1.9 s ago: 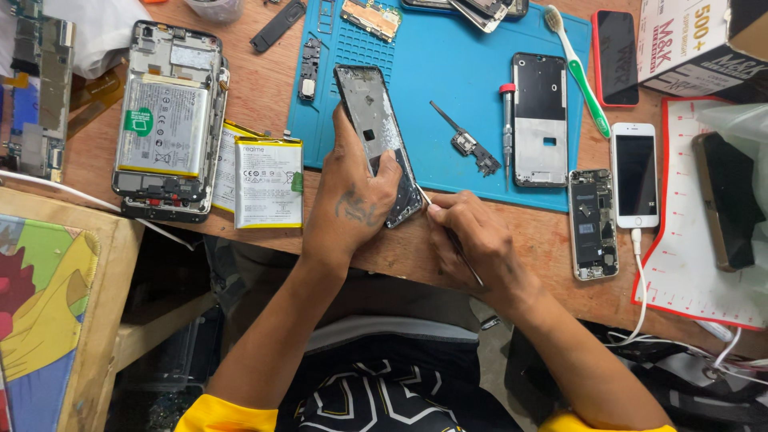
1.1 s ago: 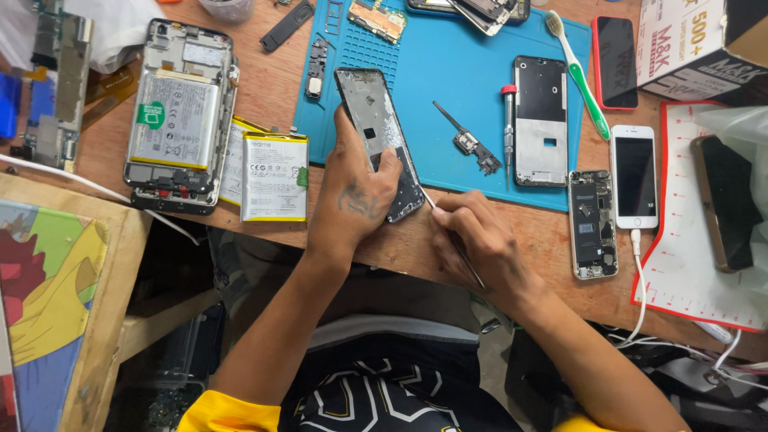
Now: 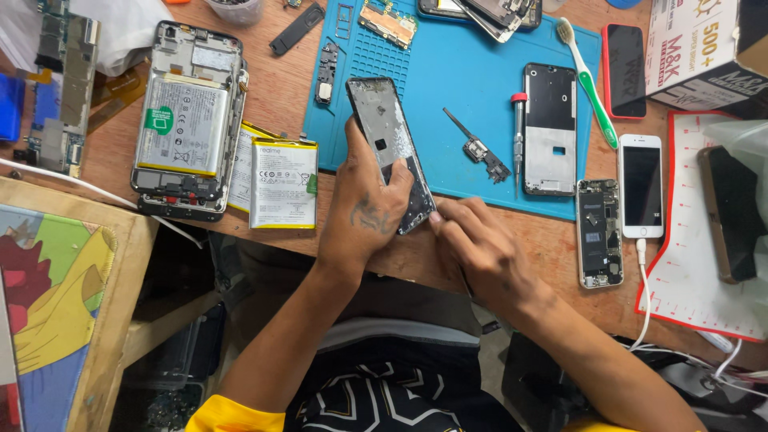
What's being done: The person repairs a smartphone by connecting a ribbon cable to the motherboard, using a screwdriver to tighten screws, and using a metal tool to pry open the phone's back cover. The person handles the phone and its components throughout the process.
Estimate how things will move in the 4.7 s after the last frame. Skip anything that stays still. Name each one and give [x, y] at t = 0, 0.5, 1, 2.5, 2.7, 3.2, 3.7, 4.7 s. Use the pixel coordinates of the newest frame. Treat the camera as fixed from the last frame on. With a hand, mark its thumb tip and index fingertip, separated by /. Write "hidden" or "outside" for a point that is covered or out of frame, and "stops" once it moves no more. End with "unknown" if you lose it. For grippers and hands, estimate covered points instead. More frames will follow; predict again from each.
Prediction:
thin metal pry tool: [454, 254] [490, 241] [486, 259] [478, 256] [481, 257] [477, 244] [479, 248] [478, 230]
left hand: [401, 158]/[371, 116] [405, 164]/[367, 121] [407, 171]/[371, 139] [413, 177]/[381, 117] [411, 169]/[396, 126] [410, 191]/[411, 135] [410, 188]/[411, 134] [414, 184]/[412, 134]
right hand: [443, 237]/[438, 214] [463, 220]/[468, 213] [463, 237]/[470, 238] [456, 238]/[467, 235] [460, 237]/[473, 236] [457, 220]/[468, 224] [460, 225]/[470, 229] [457, 207]/[467, 209]

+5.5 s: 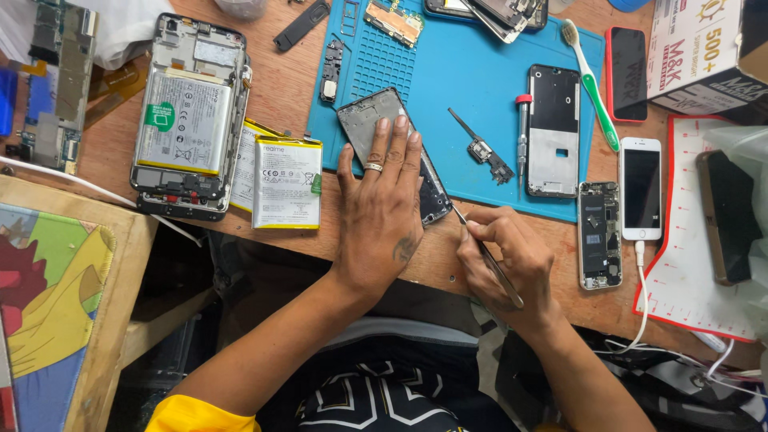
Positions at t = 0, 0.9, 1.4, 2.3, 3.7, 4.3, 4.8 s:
gray and black phone frame: [395, 160] [396, 162] [394, 160] [397, 164] [412, 172] stops
thin metal pry tool: [486, 253] [477, 236] [471, 225] [449, 171] [471, 192] [459, 179] [464, 198]
left hand: [411, 186]/[411, 135] [417, 183]/[410, 126] [418, 181]/[406, 123] [422, 182]/[405, 122] [430, 182]/[400, 121] stops
right hand: [467, 229]/[478, 236] [453, 206]/[466, 210] [450, 197]/[461, 197] [431, 155]/[442, 152] [449, 170]/[461, 169] [444, 158]/[453, 157] [448, 176]/[454, 171]

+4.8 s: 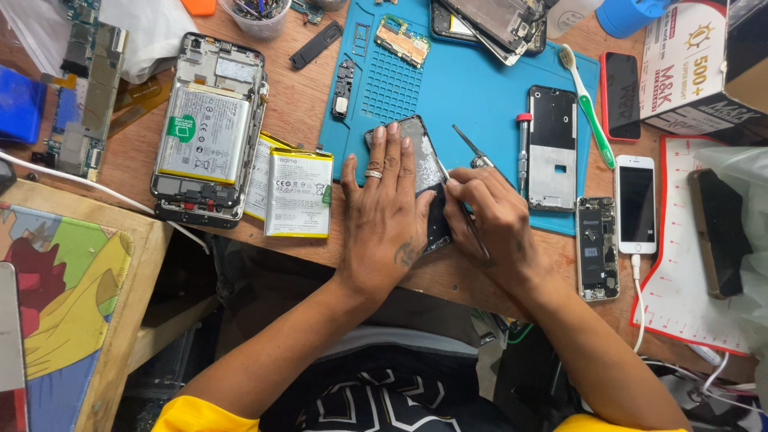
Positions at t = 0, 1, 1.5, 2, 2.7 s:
thin metal pry tool: [463, 209] [455, 174] [457, 171] [458, 175] [461, 177]
right hand: [447, 187]/[453, 183] [439, 155]/[446, 153] [439, 153]/[448, 152] [441, 154]/[450, 155] [443, 157]/[453, 157]

